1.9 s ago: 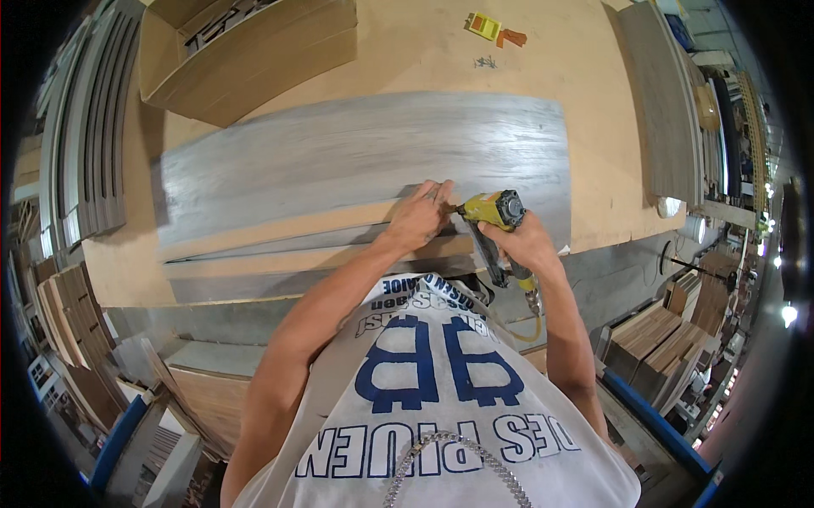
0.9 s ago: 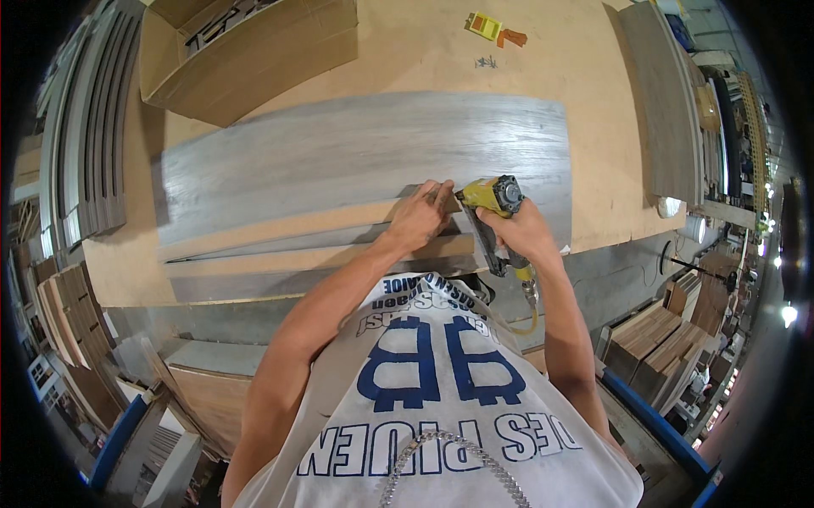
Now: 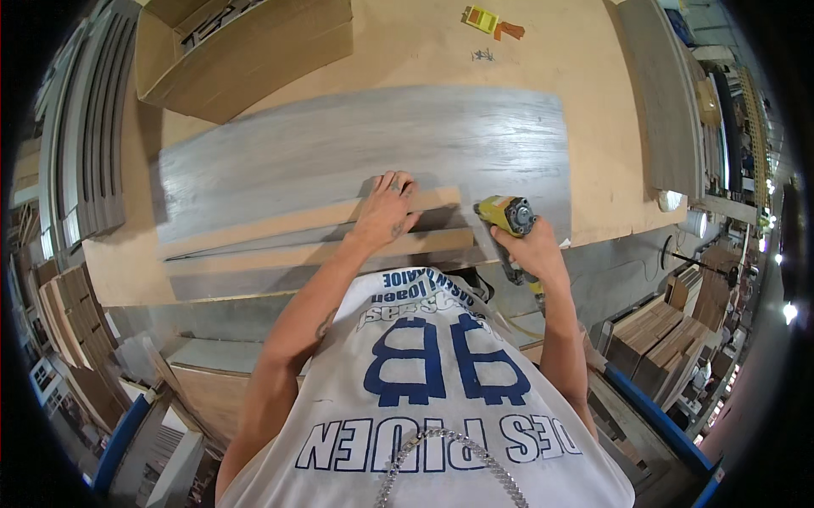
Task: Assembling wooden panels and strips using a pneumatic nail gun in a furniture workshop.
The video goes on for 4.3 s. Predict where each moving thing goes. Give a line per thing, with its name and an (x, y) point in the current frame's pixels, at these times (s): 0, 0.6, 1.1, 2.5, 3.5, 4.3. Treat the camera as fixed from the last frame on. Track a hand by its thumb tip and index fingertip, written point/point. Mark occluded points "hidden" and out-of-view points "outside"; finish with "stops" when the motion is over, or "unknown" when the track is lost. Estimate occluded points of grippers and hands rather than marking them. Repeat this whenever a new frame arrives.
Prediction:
yellow pneumatic nail gun: (507, 222) (466, 219) (467, 212) (542, 175) stops
pair of long wooden strips: (318, 237) (303, 239) (303, 239) (289, 241) (257, 256) (210, 289)
left hand: (418, 216)/(414, 187) (420, 219)/(420, 190) (422, 219)/(419, 191) (312, 276)/(313, 270) (251, 267)/(264, 248) (191, 269)/(218, 257)
right hand: (497, 231)/(506, 229) (454, 227)/(463, 228) (454, 222)/(465, 220) (418, 241)/(392, 204) (400, 281)/(369, 235) (306, 404)/(311, 366)

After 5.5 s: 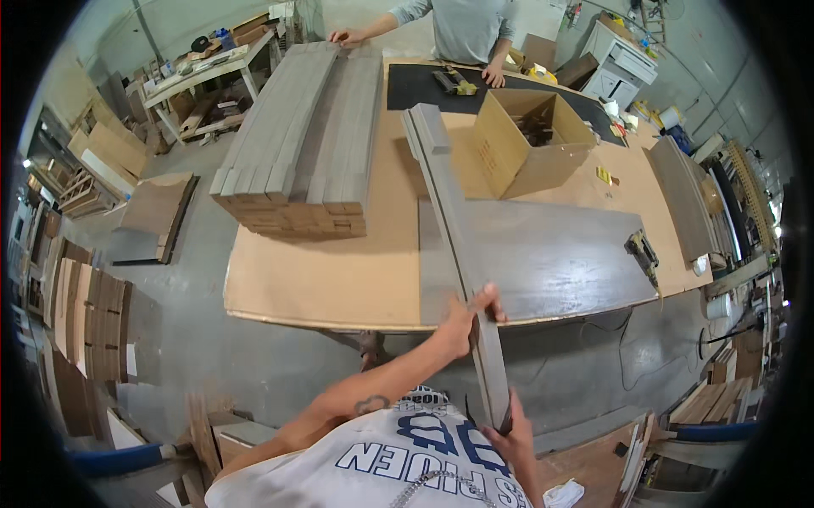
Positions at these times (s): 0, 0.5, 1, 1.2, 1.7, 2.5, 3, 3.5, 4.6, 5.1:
pair of long wooden strips: (467, 260) (451, 223) (448, 209) (446, 206) (436, 222) (416, 197) (367, 129) (353, 129) (342, 131) (336, 126)
left hand: (487, 283)/(493, 293) (404, 185)/(425, 170) (414, 172)/(428, 164) (411, 168)/(426, 161) (376, 143)/(393, 137) (349, 85)/(378, 96) (310, 249)/(328, 252) (301, 236)/(319, 236) (303, 206)/(317, 214) (303, 210)/(314, 215)
right hand: (482, 428)/(510, 393) (438, 438)/(437, 415) (458, 434)/(453, 411) (461, 429)/(454, 408) (456, 426)/(450, 406) (430, 349)/(443, 330) (339, 153)/(356, 159) (320, 148)/(343, 150) (314, 144)/(331, 145) (313, 156)/(332, 147)

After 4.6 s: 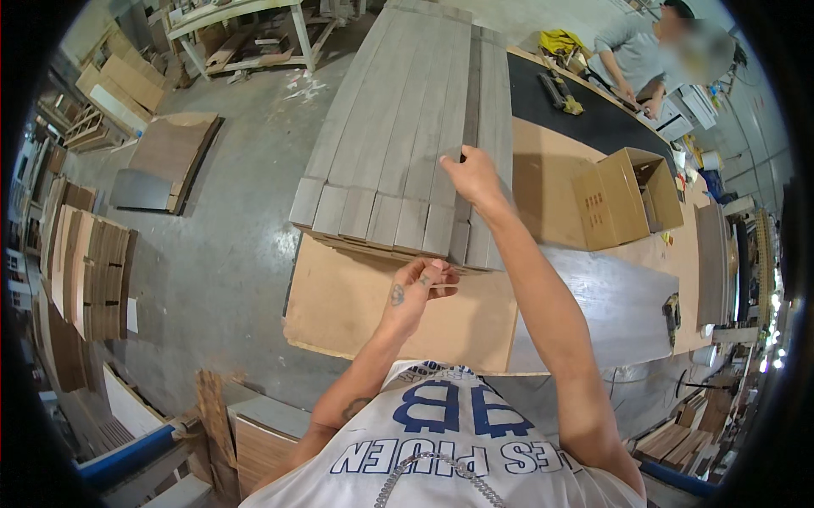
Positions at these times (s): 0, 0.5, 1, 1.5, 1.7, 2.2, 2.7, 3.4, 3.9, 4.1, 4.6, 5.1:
pair of long wooden strips: (450, 127) (444, 118) (403, 104) (403, 104) (403, 104) hidden hidden hidden hidden hidden hidden hidden
pair of long wooden strips: hidden hidden hidden hidden hidden hidden hidden (731, 287) (730, 294) (731, 292) (729, 323) (706, 325)
left hand: (439, 261)/(448, 266) (433, 261)/(442, 265) (497, 319)/(497, 325) (604, 393)/(593, 398) (604, 391)/(593, 397) (647, 349)/(640, 352) (653, 336)/(646, 342) (641, 363)/(635, 371) (666, 362)/(661, 367) (690, 351)/(685, 353) (727, 289)/(724, 297) (710, 271)/(706, 271)
right hand: (443, 158)/(458, 160) (439, 174)/(458, 163) (548, 351)/(549, 343) (562, 446)/(557, 448) (583, 431)/(575, 434) (639, 393)/(637, 392) (655, 384)/(651, 384) (714, 321)/(725, 323) (717, 316)/(718, 313) (718, 313)/(721, 309) (715, 366)/(718, 361) (681, 389)/(686, 370)

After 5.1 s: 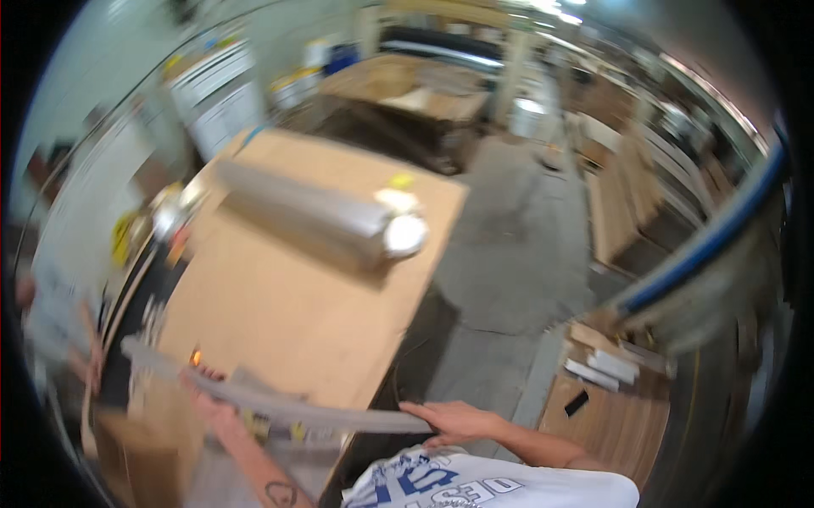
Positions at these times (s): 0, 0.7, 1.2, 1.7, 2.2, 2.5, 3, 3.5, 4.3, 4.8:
pair of long wooden strips: (273, 406) outside (248, 505) outside outside outside outside stops
open cardboard box: (137, 460) (137, 460) (137, 460) (137, 460) (137, 460) (137, 460) (132, 453) (136, 450) (144, 451) (159, 437)
left hand: (181, 372)/(190, 367) outside outside outside outside outside (134, 494)/(134, 498) (145, 495)/(136, 487) (148, 496)/(152, 493) (161, 496)/(157, 490)
right hand: (428, 447)/(406, 406) (268, 492)/(247, 482) (268, 506)/(251, 497) (280, 480)/(261, 451) (276, 451)/(272, 433) (279, 458)/(273, 438) (151, 473)/(131, 460) (160, 477)/(152, 441) (138, 471)/(153, 458) (155, 476)/(164, 457)

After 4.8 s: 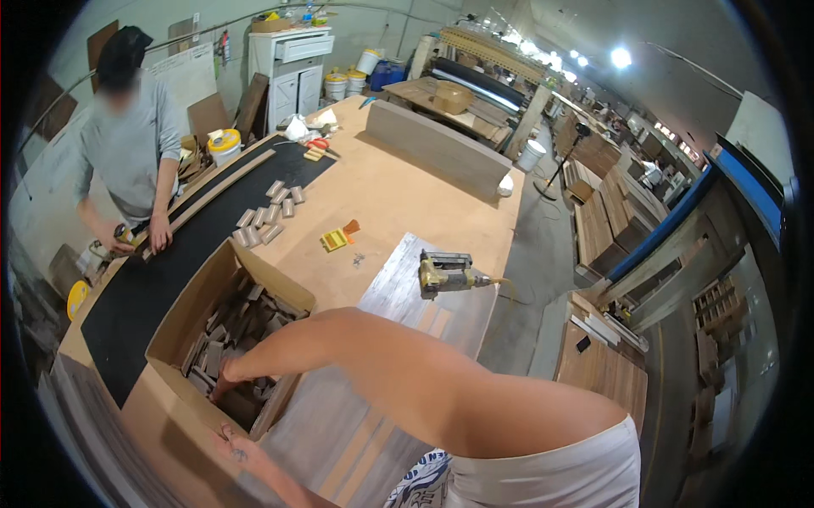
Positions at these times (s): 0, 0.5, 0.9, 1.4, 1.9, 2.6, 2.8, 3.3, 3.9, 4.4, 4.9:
open cardboard box: (233, 343) (235, 357) (235, 360) (234, 367) (249, 370) (255, 376) (253, 371) (223, 355) stops
handful of small wooden blocks: hidden hidden hidden hidden hidden hidden (253, 393) (243, 337) (375, 270) (375, 302) (396, 308)
left hand: (226, 432)/(212, 427) (238, 449)/(220, 445) (244, 455)/(219, 448) (245, 462)/(221, 458) (265, 462)/(248, 457) (271, 461)/(251, 462) (266, 456)/(247, 457) (230, 448)/(208, 442) (220, 388)/(203, 364) (208, 375)/(186, 348) (198, 394)/(180, 369)
right hand: (214, 402)/(229, 375) (222, 419)/(220, 390) (230, 418)/(231, 392) (228, 424)/(232, 408) (232, 419)/(231, 401) (242, 422)/(240, 408) (240, 414)/(238, 393) (232, 363)/(234, 345) (362, 289)/(365, 286) (358, 329)/(355, 301) (409, 335)/(407, 310)

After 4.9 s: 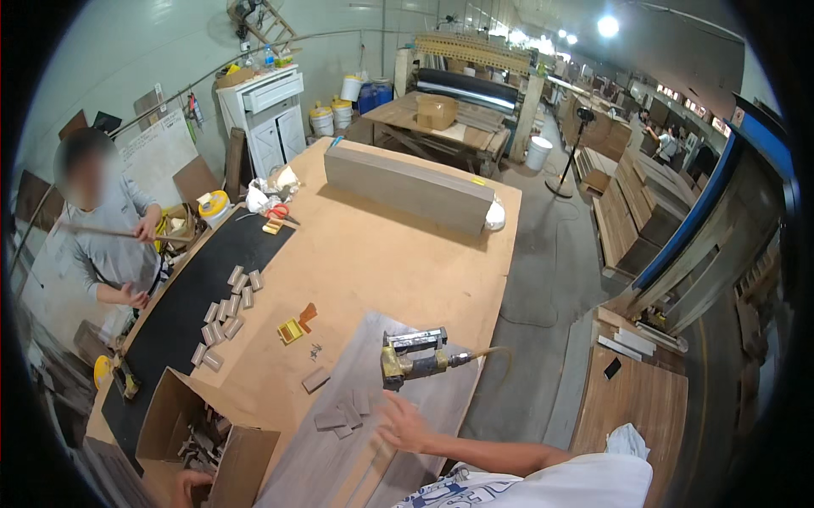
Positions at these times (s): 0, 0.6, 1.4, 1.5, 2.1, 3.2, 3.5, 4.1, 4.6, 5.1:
pair of long wooden strips: (365, 470) (365, 470) (365, 470) (365, 470) (365, 470) (365, 470) (361, 496) (378, 502) stops
handful of small wooden blocks: hidden hidden hidden hidden outside (300, 453) (302, 470) stops
small grey wooden block: hidden hidden hidden hidden hidden (372, 449) (372, 449) (390, 422) (391, 374) (390, 373)
left hand: (201, 463)/(186, 440) (197, 463)/(187, 442) (202, 479)/(202, 467) (191, 461)/(191, 444) outside/(231, 476) (306, 450)/(286, 447) (360, 490)/(333, 489) (378, 446)/(357, 440) (381, 411)/(356, 408) (361, 413)/(356, 412)
right hand: (379, 431)/(375, 406) (425, 414)/(428, 399) (439, 411)/(441, 400) (447, 405)/(451, 394) (428, 422)/(430, 408) (412, 404)/(394, 385) (420, 428)/(389, 414) (411, 427)/(394, 414) (407, 381)/(390, 365) (399, 375)/(382, 360)

